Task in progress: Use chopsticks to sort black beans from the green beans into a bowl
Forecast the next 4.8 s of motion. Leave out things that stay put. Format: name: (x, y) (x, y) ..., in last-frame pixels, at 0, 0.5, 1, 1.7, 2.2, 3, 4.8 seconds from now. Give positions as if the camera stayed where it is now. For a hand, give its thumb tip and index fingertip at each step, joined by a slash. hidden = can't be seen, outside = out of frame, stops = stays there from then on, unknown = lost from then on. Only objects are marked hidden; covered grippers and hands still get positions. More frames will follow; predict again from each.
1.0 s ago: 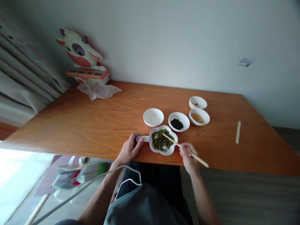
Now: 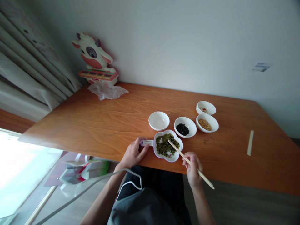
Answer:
pair of wooden chopsticks: (190, 164) (192, 166) (189, 164) (186, 162) (186, 162) (185, 162) (199, 158)
right hand: (189, 158)/(185, 155) (189, 160)/(186, 154) (186, 157)/(184, 152) (182, 156)/(181, 150) unknown

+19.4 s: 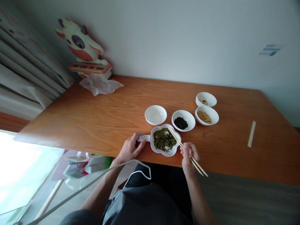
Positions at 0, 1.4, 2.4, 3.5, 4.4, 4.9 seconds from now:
pair of wooden chopsticks: (188, 153) (192, 160) (187, 160) (185, 158) (184, 157) (182, 157)
right hand: (184, 147)/(183, 143) (202, 155)/(187, 154) (191, 153)/(179, 152) (196, 159)/(177, 150) (192, 153)/(176, 149) (190, 153)/(175, 149)

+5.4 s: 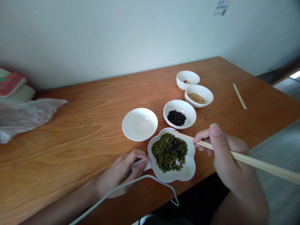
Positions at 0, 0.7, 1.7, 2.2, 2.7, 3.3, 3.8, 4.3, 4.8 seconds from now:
pair of wooden chopsticks: (232, 154) (219, 138) (212, 138) (223, 134) (224, 147) (221, 146) (219, 148) (219, 147) (240, 138)
right hand: (215, 134)/(198, 146) (192, 123)/(189, 139) (183, 125)/(183, 142) (238, 107)/(201, 135) (239, 130)/(203, 148) (208, 127)/(191, 148) (204, 128)/(188, 148) (215, 127)/(192, 148) (283, 119)/(214, 132)

